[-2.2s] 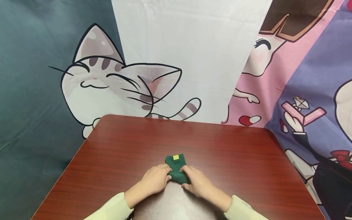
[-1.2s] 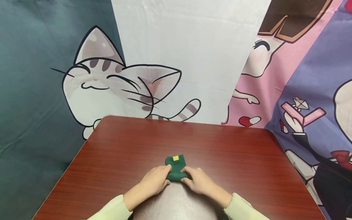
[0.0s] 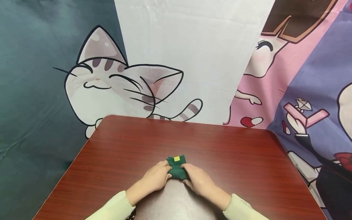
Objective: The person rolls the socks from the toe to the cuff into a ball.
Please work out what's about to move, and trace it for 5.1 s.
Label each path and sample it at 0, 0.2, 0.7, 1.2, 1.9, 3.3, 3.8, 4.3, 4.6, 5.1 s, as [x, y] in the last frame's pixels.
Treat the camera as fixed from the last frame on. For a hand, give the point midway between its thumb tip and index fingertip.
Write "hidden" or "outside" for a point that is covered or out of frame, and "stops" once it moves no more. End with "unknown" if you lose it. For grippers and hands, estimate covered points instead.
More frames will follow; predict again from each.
left hand: [171, 174] [171, 173] [171, 174] [171, 175] [170, 175] [172, 173] [172, 170] [172, 166] stops
right hand: [182, 176] [182, 176] [180, 176] [181, 175] [181, 175] [183, 174] [182, 170] [182, 168] [183, 166] [184, 164]

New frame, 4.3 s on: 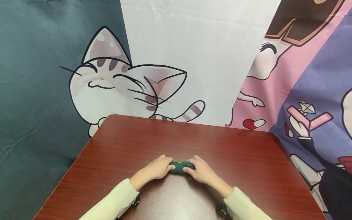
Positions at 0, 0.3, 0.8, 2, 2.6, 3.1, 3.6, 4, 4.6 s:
dark green pair of socks: [181, 167] [181, 167] [182, 166] [184, 171] [185, 168] [187, 167] [190, 167] [190, 166] [196, 163]
left hand: [174, 166] [174, 165] [177, 166] [179, 173] [181, 170] [184, 169] [187, 168] [186, 165] [185, 160]
right hand: [184, 168] [185, 166] [186, 165] [187, 170] [185, 168] [188, 168] [192, 167] [193, 167] [199, 164]

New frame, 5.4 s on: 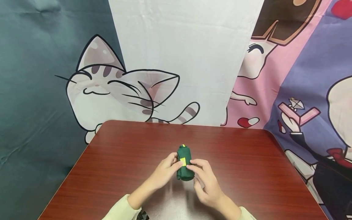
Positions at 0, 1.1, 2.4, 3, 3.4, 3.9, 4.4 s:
left hand: [183, 161] [183, 162] [181, 165] [183, 167] [183, 168] [182, 169] [177, 169]
right hand: [192, 173] [186, 164] [188, 162] [184, 165] [183, 167] [187, 167] [187, 164]

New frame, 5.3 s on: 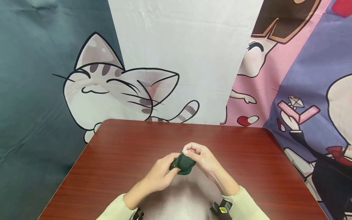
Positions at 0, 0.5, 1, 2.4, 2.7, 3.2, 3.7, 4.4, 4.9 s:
dark green pair of socks: [183, 164] [180, 158] [177, 158] [175, 158] [173, 152] [175, 146] [180, 147] [180, 145] [183, 152]
left hand: [181, 164] [179, 154] [176, 154] [175, 154] [171, 148] [173, 141] [177, 145] [176, 143] [180, 147]
right hand: [183, 155] [183, 152] [185, 154] [187, 163] [183, 167] [174, 169] [180, 167] [190, 155] [187, 153]

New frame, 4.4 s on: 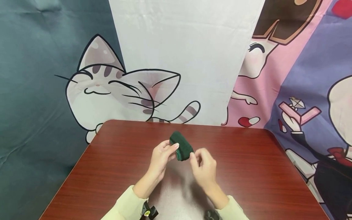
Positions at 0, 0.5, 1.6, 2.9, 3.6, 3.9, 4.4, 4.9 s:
dark green pair of socks: [181, 146] [185, 153] [186, 157] [186, 159] [187, 161] [186, 162] stops
left hand: [177, 144] [181, 148] [183, 151] [183, 154] [183, 156] [183, 157] stops

